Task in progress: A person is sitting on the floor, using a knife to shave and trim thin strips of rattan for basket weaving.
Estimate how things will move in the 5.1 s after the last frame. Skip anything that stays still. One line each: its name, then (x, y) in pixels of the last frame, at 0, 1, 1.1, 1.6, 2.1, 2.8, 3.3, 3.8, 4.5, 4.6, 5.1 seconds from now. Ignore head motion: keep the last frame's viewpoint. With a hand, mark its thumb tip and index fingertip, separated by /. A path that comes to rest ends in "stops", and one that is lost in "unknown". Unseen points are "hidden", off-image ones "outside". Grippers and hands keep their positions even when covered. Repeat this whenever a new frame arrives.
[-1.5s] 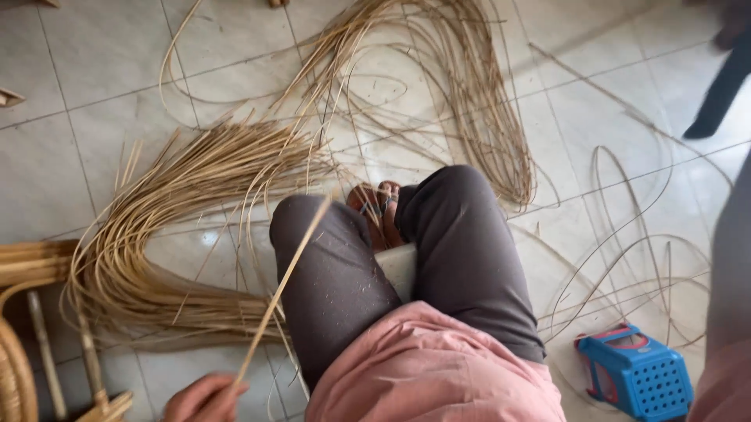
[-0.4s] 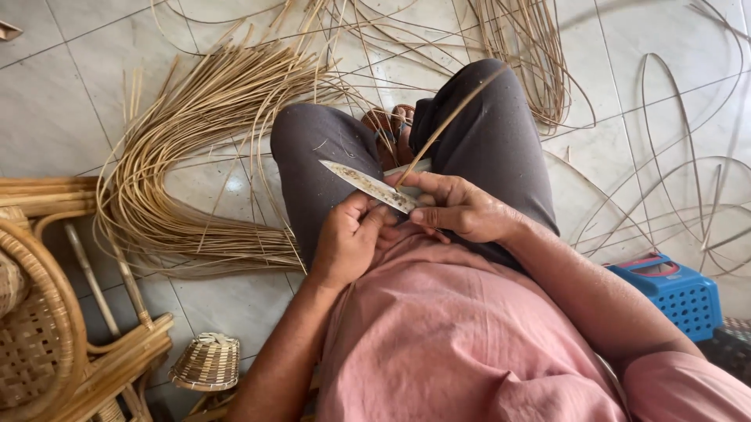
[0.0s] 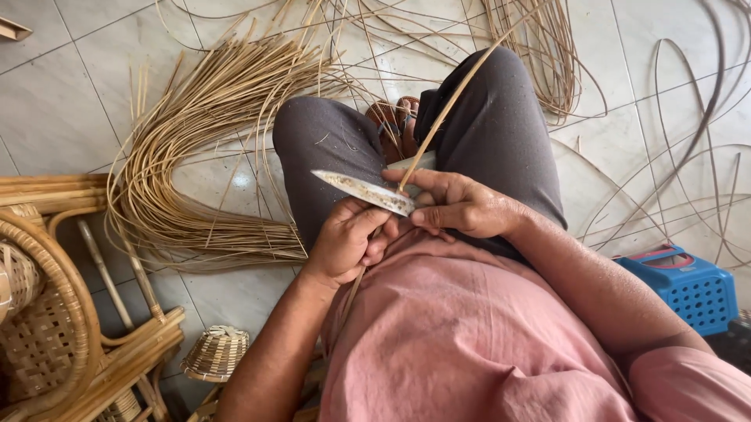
black-handled knife: (405, 206) (476, 134) (463, 159) (410, 210) (465, 148) (457, 140) (534, 78) (497, 121) (478, 137) (468, 163) (461, 208)
long thin rattan strip: (415, 162) (418, 158) (401, 165) (402, 159) (393, 156) (409, 170) (417, 155) (411, 188) (405, 168) (411, 165) (414, 165)
left hand: (387, 200)/(395, 228) (384, 226)/(400, 235) (377, 215)/(395, 224) (382, 207)/(397, 226) (370, 214)/(385, 231) (384, 223)/(402, 240) (359, 261)/(369, 275) (338, 289)/(356, 283) (376, 240)/(385, 250) (384, 228)/(392, 238) (390, 212)/(402, 223)
right hand: (417, 219)/(386, 177) (470, 139)/(468, 117) (449, 186)/(452, 140) (426, 224)/(404, 175) (479, 169)/(454, 112) (464, 143)/(426, 107) (501, 62)/(503, 49) (465, 107)/(479, 116) (467, 86)/(437, 103) (451, 135)/(436, 128) (444, 189)/(407, 173)

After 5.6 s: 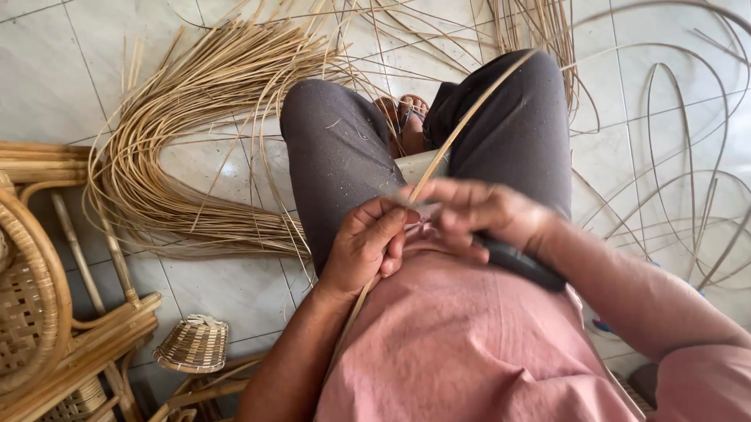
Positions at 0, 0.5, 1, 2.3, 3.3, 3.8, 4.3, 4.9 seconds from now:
black-handled knife: (469, 234) (478, 215) (518, 134) (440, 231) (463, 183) (441, 199) (454, 188) (504, 157)
long thin rattan strip: (434, 164) (432, 161) (442, 154) (419, 175) (424, 176) (424, 168) (425, 172) (438, 167)
left hand: (400, 210)/(409, 220) (397, 213)/(410, 221) (391, 219)/(403, 229) (396, 211)/(405, 225) (398, 217)/(411, 225) (398, 227)/(408, 244) (396, 237)/(406, 252) (398, 244)/(411, 254)
right hand: (452, 218)/(414, 195) (465, 200)/(425, 162) (516, 113)/(485, 68) (432, 229)/(393, 204) (467, 190)/(436, 149) (435, 208)/(409, 164) (458, 183)/(432, 157) (495, 131)/(467, 109)

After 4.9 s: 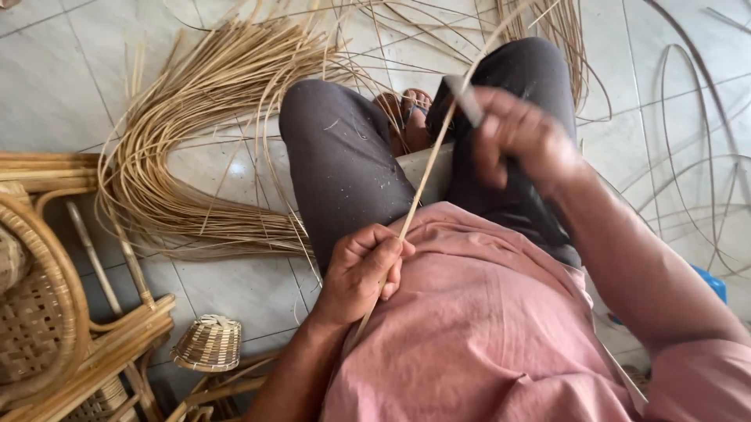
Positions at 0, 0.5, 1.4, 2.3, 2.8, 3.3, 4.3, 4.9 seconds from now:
black-handled knife: (499, 147) (494, 131) (433, 191) (481, 142) (439, 158) (500, 128) (494, 156) (428, 198)
long thin rattan strip: (431, 162) (424, 157) (414, 154) (380, 166) (410, 104) (333, 113) (421, 128) (422, 137)
left hand: (395, 243)/(409, 252) (385, 239)/(398, 251) (382, 231)/(398, 239) (337, 301)/(347, 303) (388, 152)/(383, 136) (276, 191)/(281, 191) (391, 198)/(398, 207) (396, 206)/(402, 219)
right hand: (488, 120)/(459, 99) (486, 109)/(459, 85) (403, 211)/(433, 201) (427, 103)/(418, 77) (404, 112)/(401, 97) (506, 58)/(498, 51) (464, 136)/(436, 117) (446, 209)/(405, 169)

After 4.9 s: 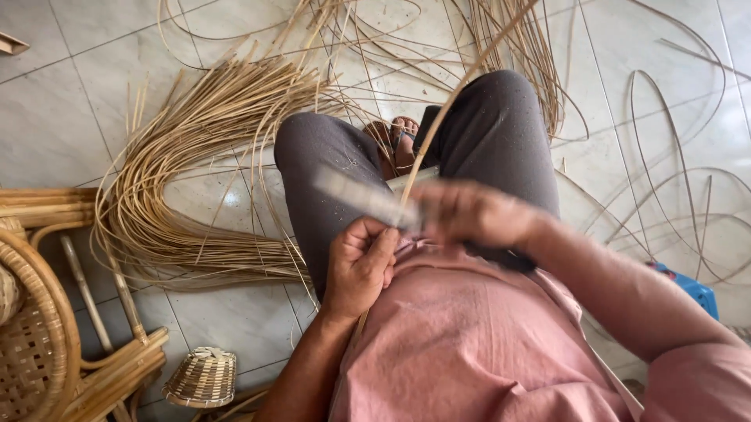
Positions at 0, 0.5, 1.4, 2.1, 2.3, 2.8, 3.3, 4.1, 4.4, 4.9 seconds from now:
black-handled knife: (422, 223) (429, 209) (452, 184) (485, 150) (495, 111) (491, 95) (470, 120) (474, 113) (470, 116) (475, 108)
long thin rattan strip: (415, 166) (418, 173) (418, 187) (422, 170) (429, 171) (423, 173) (419, 184) (415, 193) (413, 189) (415, 180)
left hand: (393, 231)/(399, 244) (394, 236)/(397, 247) (399, 243)/(403, 250) (392, 250)/(392, 261) (393, 270)/(389, 278) (402, 237)/(395, 212) (328, 103)/(325, 138) (335, 130)/(326, 81) (422, 238)/(413, 231) (403, 206)/(409, 197)
right hand: (440, 234)/(400, 196) (448, 204)/(417, 174) (455, 190)/(427, 160) (477, 142)/(461, 114) (468, 113)/(471, 92) (456, 100)/(462, 89) (437, 136)/(442, 123) (440, 122)/(446, 111) (434, 126)/(441, 114) (442, 117)/(444, 104)

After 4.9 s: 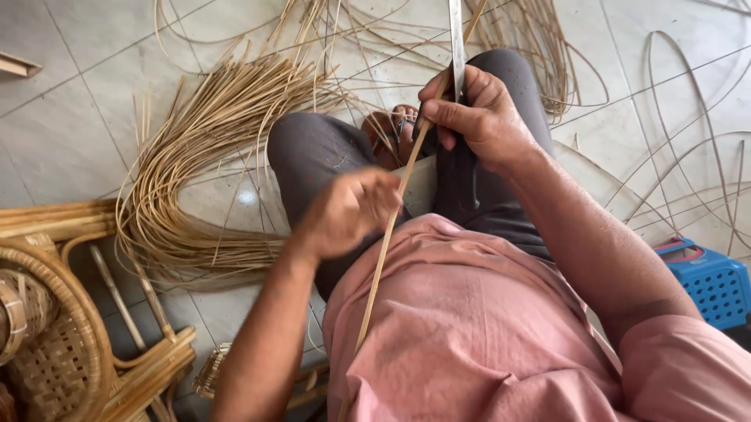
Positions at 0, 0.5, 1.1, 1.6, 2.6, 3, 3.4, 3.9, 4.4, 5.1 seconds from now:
black-handled knife: (461, 100) (431, 211) (521, 122) (573, 70) (433, 183) (457, 173) (432, 217) (438, 206) (456, 179) (470, 171)
long thin rattan strip: (406, 176) (413, 164) (434, 153) (430, 144) (428, 142) (412, 154) (424, 163) (431, 163) (425, 169) (427, 169)
left hand: (393, 203)/(402, 193) (420, 198)/(419, 221) (396, 230)/(392, 250) (370, 230)/(383, 229) (375, 238)/(354, 190) (392, 190)/(399, 215) (409, 216)/(412, 241) (400, 221)/(399, 250) (403, 221)/(403, 249) (397, 226)/(404, 250)
right hand: (429, 111)/(430, 98) (422, 211)/(391, 194) (511, 93)/(490, 66) (568, 50)/(544, 23) (418, 187)/(417, 184) (442, 156)/(415, 141) (428, 220)/(402, 197) (441, 212)/(415, 190) (442, 179)/(437, 159) (461, 174)/(454, 137)

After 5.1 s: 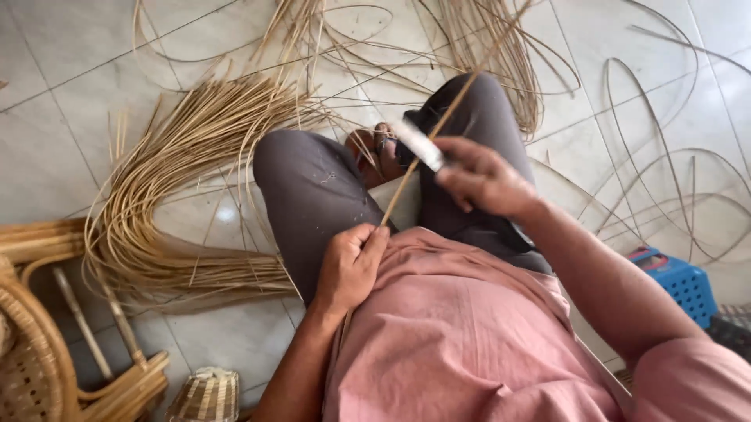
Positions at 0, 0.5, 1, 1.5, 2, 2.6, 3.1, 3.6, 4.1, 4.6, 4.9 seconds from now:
black-handled knife: (452, 173) (468, 131) (447, 195) (503, 178) (517, 168) (477, 172) (531, 131) (522, 171) (493, 180) (543, 127) (554, 111)
long thin rattan strip: (410, 172) (422, 184) (433, 153) (432, 155) (438, 156) (433, 159) (432, 165) (431, 167) (436, 170) (458, 161) (485, 129)
left hand: (382, 231)/(389, 255) (388, 253)/(392, 275) (404, 192)/(406, 212) (394, 223)/(398, 245) (395, 229)/(401, 249) (389, 242)/(382, 255) (369, 269)/(368, 277) (375, 263)/(382, 273) (391, 266)/(394, 276) (396, 245)/(396, 244) (437, 183)/(434, 177)
right hand: (443, 177)/(434, 140) (466, 119)/(447, 128) (432, 177)/(408, 185) (479, 143)/(445, 135) (498, 116)/(471, 100) (465, 162)/(440, 147) (513, 90)/(491, 70) (500, 132)/(455, 114) (480, 164)/(445, 141) (543, 97)/(519, 67) (563, 88)/(526, 53)

